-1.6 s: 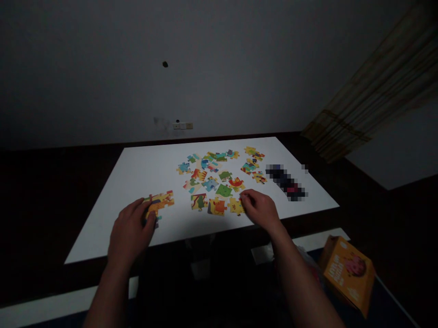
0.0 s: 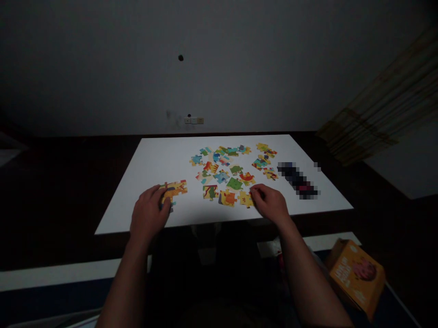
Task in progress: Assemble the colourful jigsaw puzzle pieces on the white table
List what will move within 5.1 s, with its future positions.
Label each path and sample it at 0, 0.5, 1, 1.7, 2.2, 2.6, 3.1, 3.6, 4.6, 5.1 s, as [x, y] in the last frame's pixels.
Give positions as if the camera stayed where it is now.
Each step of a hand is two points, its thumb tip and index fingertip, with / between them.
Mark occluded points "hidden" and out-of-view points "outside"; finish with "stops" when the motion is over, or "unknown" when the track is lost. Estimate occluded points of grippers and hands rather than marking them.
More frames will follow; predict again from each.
yellow and red patterned puzzle piece: [270, 173] [270, 173] [270, 173] [270, 173] [270, 173] [270, 173] [269, 174] [251, 178] [186, 186] [180, 188]
left hand: [168, 199]/[168, 188] [165, 198]/[161, 183] [164, 200]/[164, 186] [167, 198]/[167, 188] [168, 199]/[169, 188] [168, 200]/[170, 188] [166, 201]/[167, 190] [167, 205]/[171, 191] [162, 210]/[167, 199] [164, 208]/[167, 199]
right hand: [255, 192]/[251, 191] [255, 192]/[251, 192] [254, 192]/[251, 192] [259, 194]/[251, 191] [258, 193]/[251, 192] [260, 191]/[254, 189] [269, 178]/[270, 175] [251, 183]/[251, 173] [184, 190]/[186, 182] [176, 193]/[179, 188]

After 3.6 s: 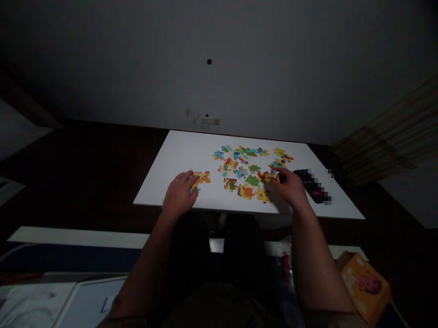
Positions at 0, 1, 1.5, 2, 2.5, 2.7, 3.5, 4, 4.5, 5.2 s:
yellow and red patterned puzzle piece: [270, 176] [207, 175] [203, 176] [203, 176] [209, 177] stops
right hand: [271, 180]/[271, 171] [208, 178]/[210, 171] [203, 179]/[204, 176] [205, 190]/[202, 182] [251, 198]/[246, 195] [275, 181]/[269, 178] stops

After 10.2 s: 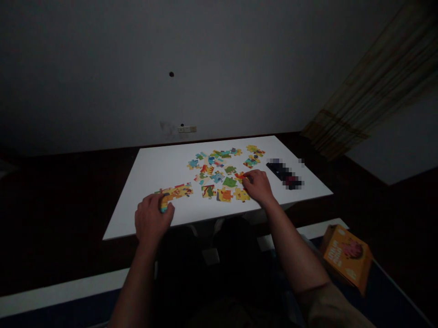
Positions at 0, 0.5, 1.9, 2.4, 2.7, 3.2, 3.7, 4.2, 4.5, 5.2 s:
right hand: [246, 179]/[244, 176] [246, 179]/[244, 176] [231, 186]/[228, 184] unknown

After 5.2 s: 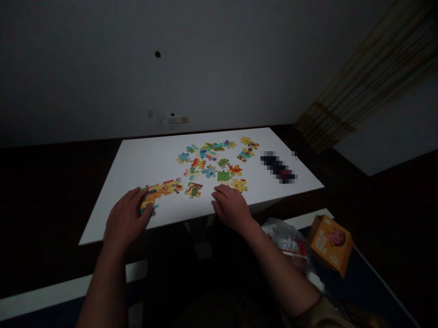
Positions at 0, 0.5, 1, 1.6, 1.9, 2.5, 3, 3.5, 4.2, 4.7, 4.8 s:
left hand: [150, 204]/[149, 189] [151, 204]/[150, 189] [151, 203]/[148, 190] [157, 197]/[152, 188] [157, 197]/[153, 187] [158, 197]/[152, 188] [158, 197]/[151, 188] [158, 197]/[152, 188] [153, 200]/[151, 189] [151, 202]/[151, 191] [152, 203]/[150, 191]
right hand: [215, 202]/[212, 196] [216, 203]/[212, 196] [221, 192]/[217, 186] [229, 180]/[225, 173] [229, 179]/[223, 177] [229, 180]/[222, 178] [228, 182]/[223, 178] [229, 181]/[224, 178] [228, 183]/[222, 181] stops

